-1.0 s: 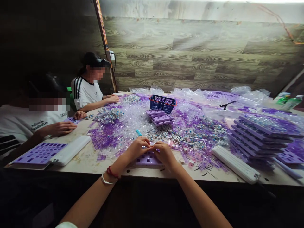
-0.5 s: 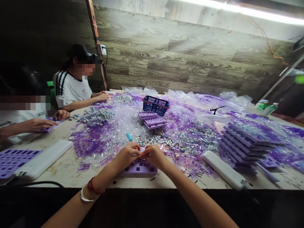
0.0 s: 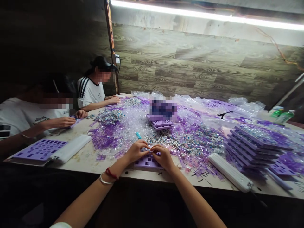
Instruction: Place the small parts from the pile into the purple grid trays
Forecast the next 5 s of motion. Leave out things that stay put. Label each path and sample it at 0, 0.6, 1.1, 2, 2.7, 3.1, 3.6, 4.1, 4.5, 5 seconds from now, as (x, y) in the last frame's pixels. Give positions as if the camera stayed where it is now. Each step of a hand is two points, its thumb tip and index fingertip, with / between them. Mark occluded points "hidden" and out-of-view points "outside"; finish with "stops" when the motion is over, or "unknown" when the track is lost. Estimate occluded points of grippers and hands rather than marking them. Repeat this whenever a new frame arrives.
left hand: (149, 151)/(150, 149) (149, 152)/(150, 150) (149, 153)/(148, 153) (149, 153)/(152, 154) (146, 152)/(150, 152) (147, 152)/(147, 155) (149, 152)/(148, 151) (150, 153)/(148, 147) stops
right hand: (152, 152)/(150, 151) (153, 153)/(150, 151) (152, 153)/(148, 156) (152, 153)/(148, 157) (170, 142)/(166, 141) (168, 142)/(165, 142) (162, 142)/(161, 143) (159, 153)/(156, 150) stops

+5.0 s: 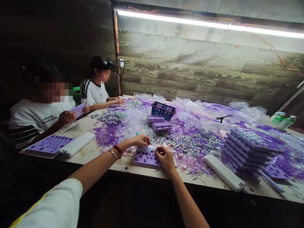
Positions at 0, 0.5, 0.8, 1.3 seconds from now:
purple grid tray: (147, 156) (148, 159) (145, 158) (153, 154)
left hand: (147, 146)/(149, 145) (143, 155)/(149, 150) (141, 153)/(150, 145) (148, 157)/(151, 148)
right hand: (156, 151)/(156, 150) (164, 149)/(162, 148) (162, 148)/(162, 145) (153, 156)/(159, 148)

